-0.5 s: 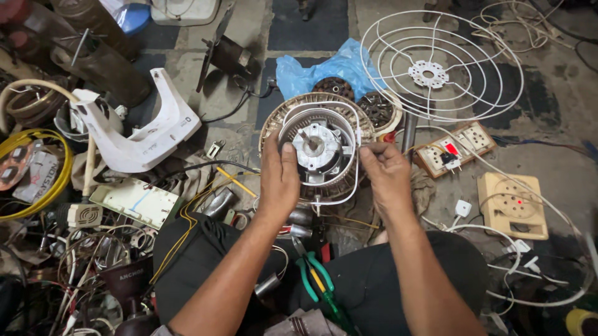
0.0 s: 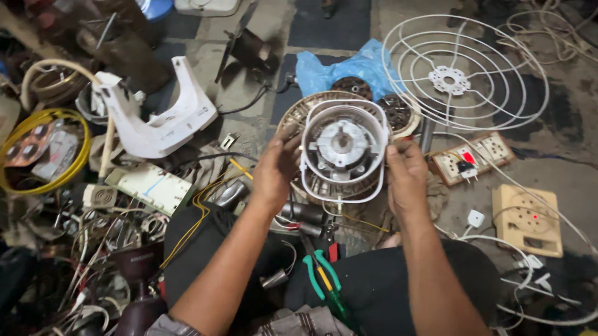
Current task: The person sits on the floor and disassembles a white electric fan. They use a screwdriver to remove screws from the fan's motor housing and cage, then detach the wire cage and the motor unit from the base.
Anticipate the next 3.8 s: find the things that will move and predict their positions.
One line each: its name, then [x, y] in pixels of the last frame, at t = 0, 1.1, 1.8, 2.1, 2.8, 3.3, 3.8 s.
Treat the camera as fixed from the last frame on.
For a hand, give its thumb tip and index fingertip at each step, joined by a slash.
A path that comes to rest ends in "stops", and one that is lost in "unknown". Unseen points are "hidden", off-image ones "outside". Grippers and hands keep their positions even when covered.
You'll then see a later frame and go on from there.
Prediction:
left hand: [279, 142]/[295, 126] [305, 163]/[303, 134] [305, 165]/[305, 131] [307, 165]/[307, 131] [307, 167]/[303, 131] stops
right hand: [393, 149]/[392, 147] [390, 148]/[386, 140] [395, 143]/[377, 142] stops

